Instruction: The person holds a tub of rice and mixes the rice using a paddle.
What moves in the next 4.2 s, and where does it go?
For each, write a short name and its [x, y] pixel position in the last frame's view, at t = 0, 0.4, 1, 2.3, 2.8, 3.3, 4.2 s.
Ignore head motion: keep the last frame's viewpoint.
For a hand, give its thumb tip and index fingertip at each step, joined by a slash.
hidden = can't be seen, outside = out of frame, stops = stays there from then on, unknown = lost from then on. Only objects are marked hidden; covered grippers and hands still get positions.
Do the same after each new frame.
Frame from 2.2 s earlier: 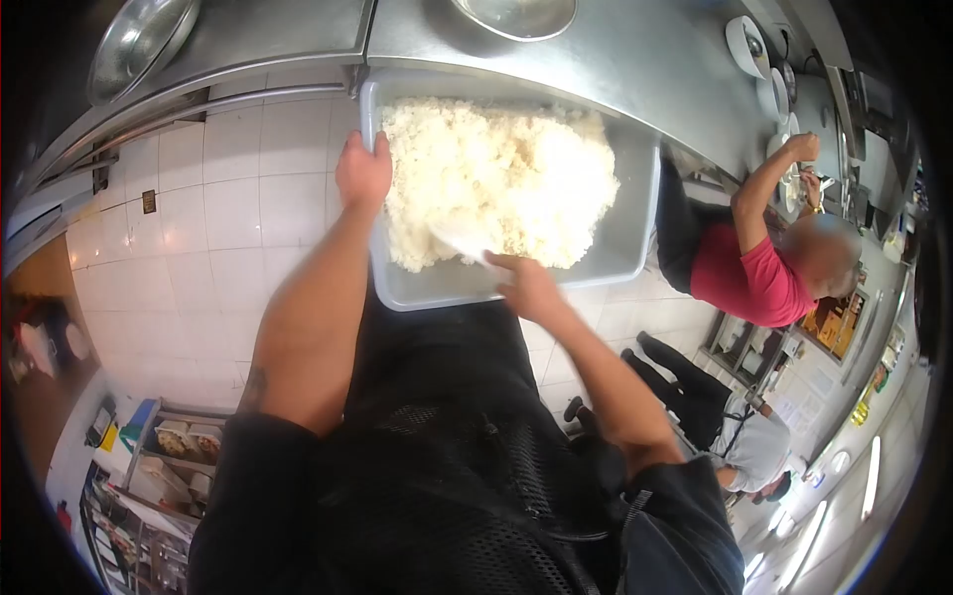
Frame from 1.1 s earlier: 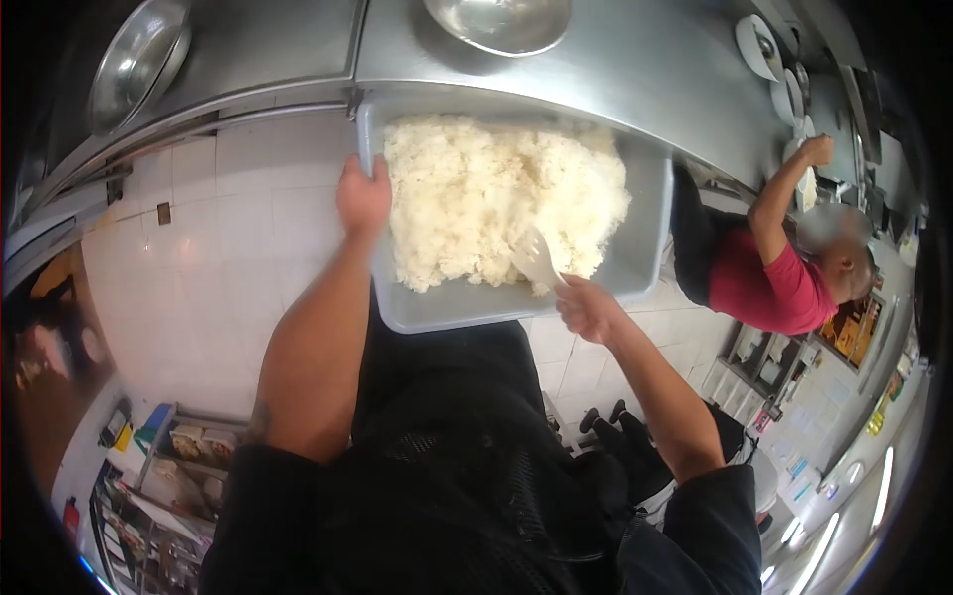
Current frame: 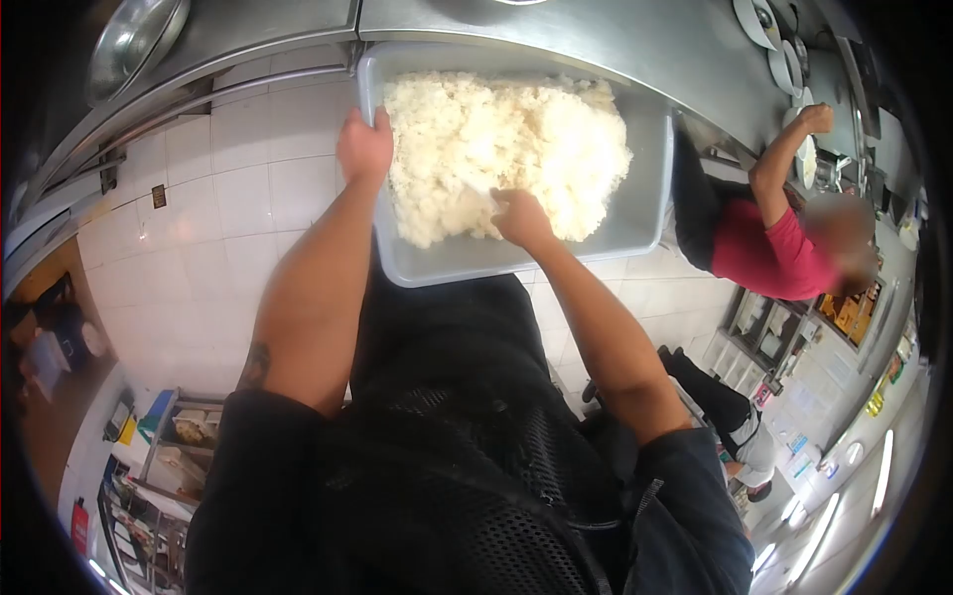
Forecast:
white slotted rice paddle: [479, 198] [485, 164] [526, 189] [495, 229] [535, 211] [488, 196] [550, 141]
right hand: [497, 211]/[495, 188] [527, 189]/[507, 169] [568, 210]/[552, 188] [523, 253]/[511, 242] [561, 240]/[565, 240] [499, 242]/[503, 220] [563, 160]/[559, 162]

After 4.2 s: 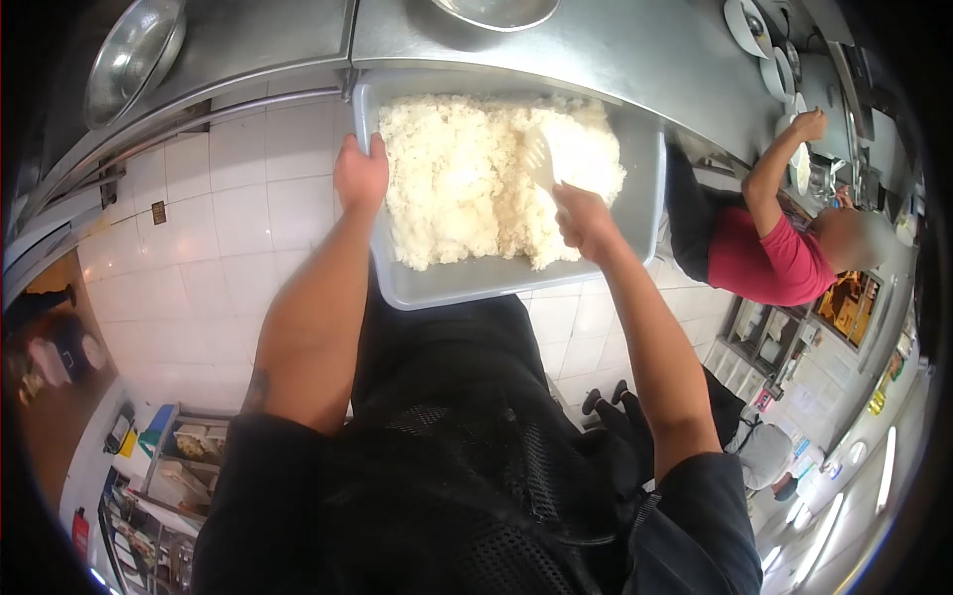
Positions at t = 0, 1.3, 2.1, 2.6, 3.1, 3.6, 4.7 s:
gray plastic tub of rice: [509, 187] [503, 181] [508, 176] [504, 176] [496, 172] [512, 186] [506, 176]
white slotted rice paddle: [542, 165] [501, 155] [477, 159] [538, 122] [510, 123] [514, 165] [482, 119]
right hand: [555, 184]/[552, 186] [525, 179]/[514, 158] [494, 217]/[492, 174] [534, 126]/[543, 139] [510, 146]/[510, 134] [534, 206]/[535, 171] [486, 146]/[484, 140]

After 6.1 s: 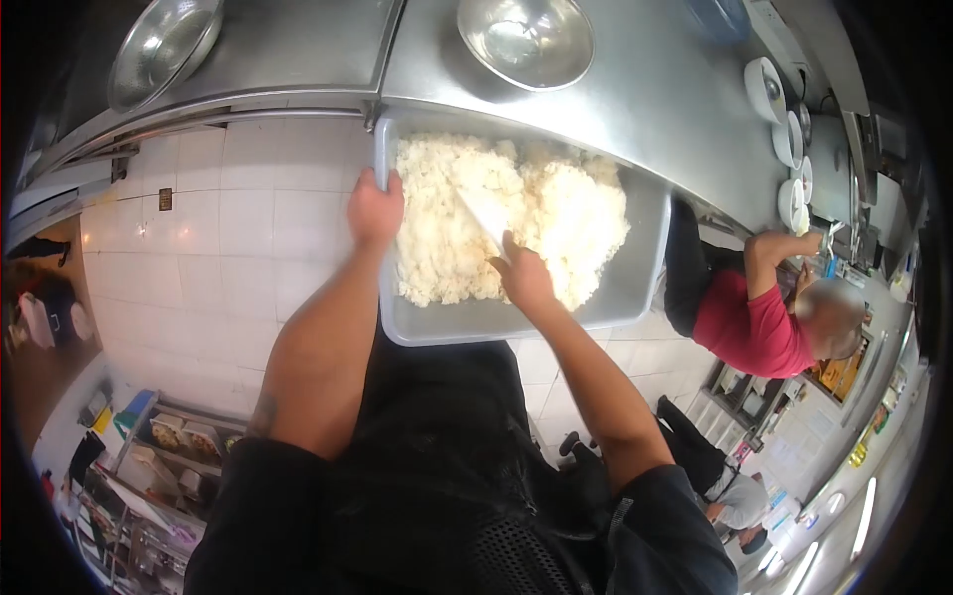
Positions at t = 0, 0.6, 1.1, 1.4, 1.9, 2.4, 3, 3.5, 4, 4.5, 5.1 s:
white slotted rice paddle: [487, 219] [508, 190] [508, 181] [516, 218] [480, 188] [478, 218] [509, 187] [451, 206] [456, 175] [449, 170] [463, 169]
right hand: [498, 254]/[508, 232] [519, 230]/[521, 210] [536, 192]/[532, 185] [535, 259]/[533, 234] [508, 221]/[496, 204] [504, 240]/[496, 225] [557, 225]/[540, 193] [477, 240]/[473, 208] [493, 198]/[480, 179] [488, 187]/[474, 168] [497, 207]/[484, 181]

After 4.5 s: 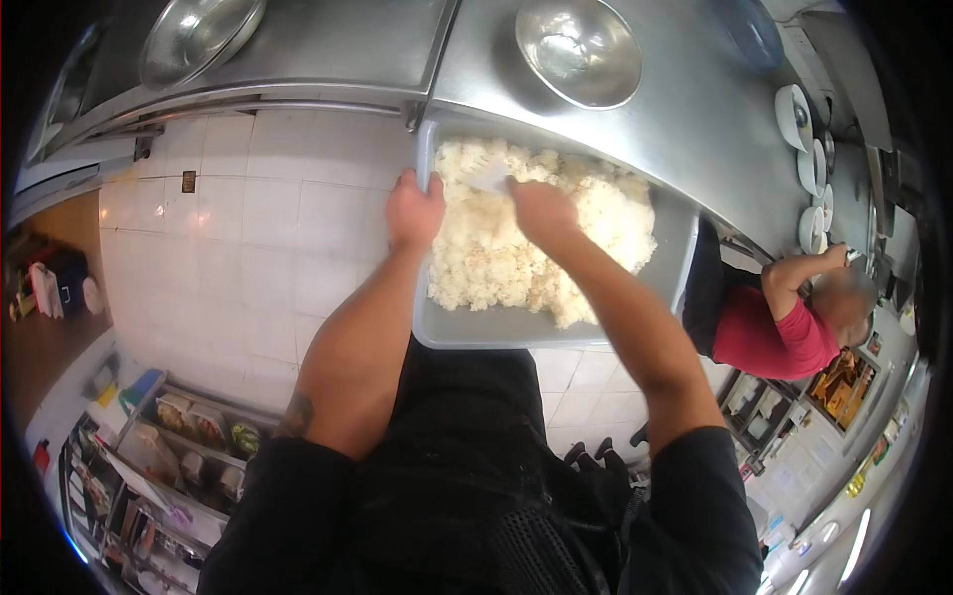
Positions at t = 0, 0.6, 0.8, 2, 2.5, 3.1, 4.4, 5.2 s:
white slotted rice paddle: [490, 177] [506, 178] [461, 159] [624, 197] [581, 189] [585, 189] [560, 223] [580, 209]
right hand: [528, 197]/[515, 177] [537, 219]/[525, 192] [484, 177]/[480, 164] [609, 215]/[612, 219] [584, 231]/[600, 205] [607, 214]/[602, 198] [572, 264]/[570, 236] [577, 264]/[584, 224]

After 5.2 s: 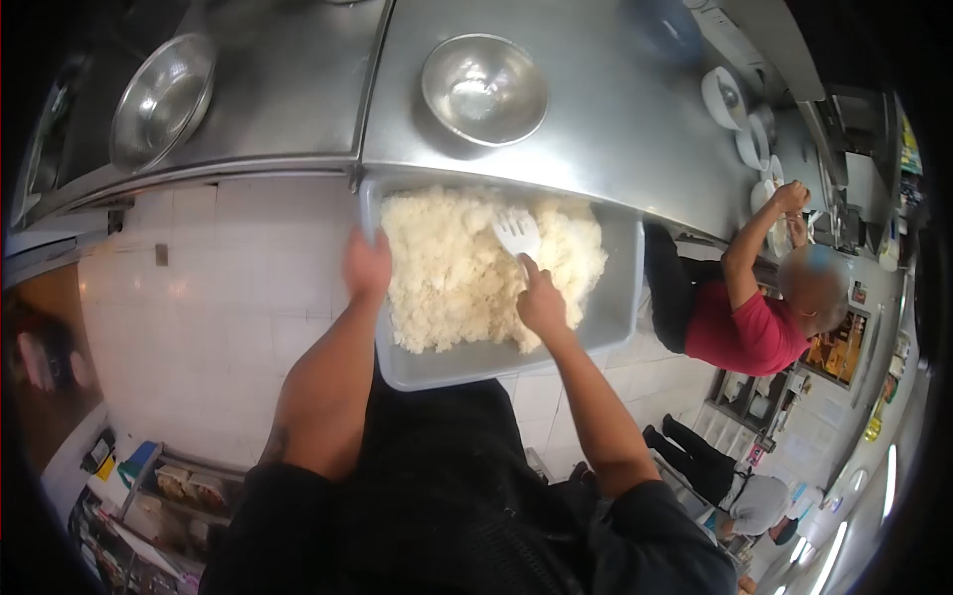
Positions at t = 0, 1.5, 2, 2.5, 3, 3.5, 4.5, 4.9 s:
white slotted rice paddle: [520, 238] [483, 239] [495, 226] [524, 236] [499, 233] [486, 198] [522, 250] [478, 272]
right hand: [526, 291]/[526, 252] [504, 275]/[497, 247] [523, 248]/[510, 237] [540, 261]/[542, 252] [500, 252]/[512, 238] [499, 212]/[498, 211] [549, 275]/[541, 253] [486, 300]/[489, 281]

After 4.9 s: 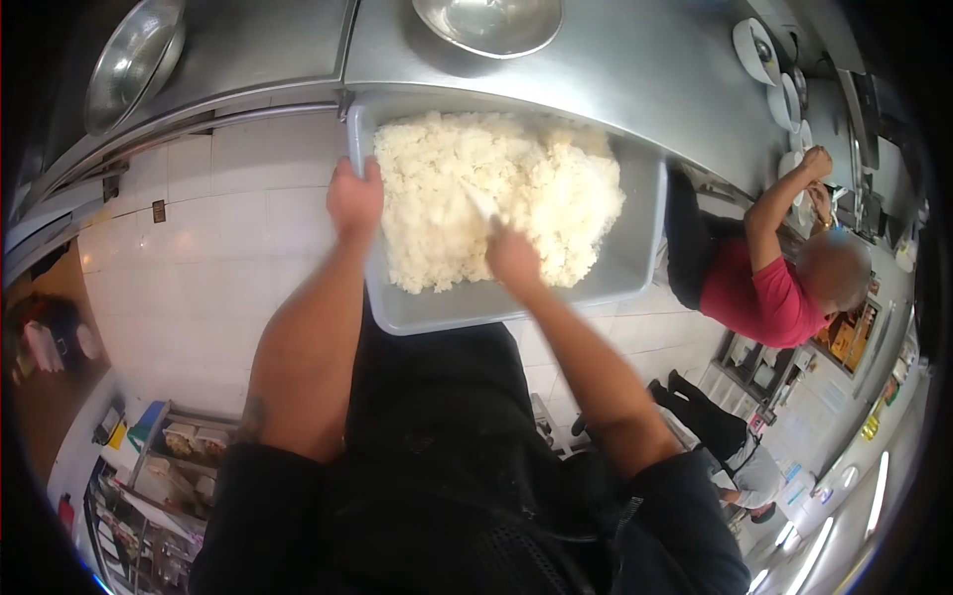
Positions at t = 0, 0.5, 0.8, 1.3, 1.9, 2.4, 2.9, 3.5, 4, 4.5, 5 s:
white slotted rice paddle: [482, 205] [492, 175] [506, 205] [499, 240] [519, 211] [551, 196] [538, 200] [646, 188] [562, 200] [652, 185] [627, 175]
right hand: [490, 236]/[494, 216] [517, 197]/[516, 185] [530, 246]/[529, 219] [533, 272]/[523, 245] [531, 232]/[529, 210] [593, 215]/[580, 198] [546, 215]/[543, 214] [735, 169]/[717, 196] [633, 206]/[619, 215] [717, 173]/[695, 190] [680, 177]/[658, 187]

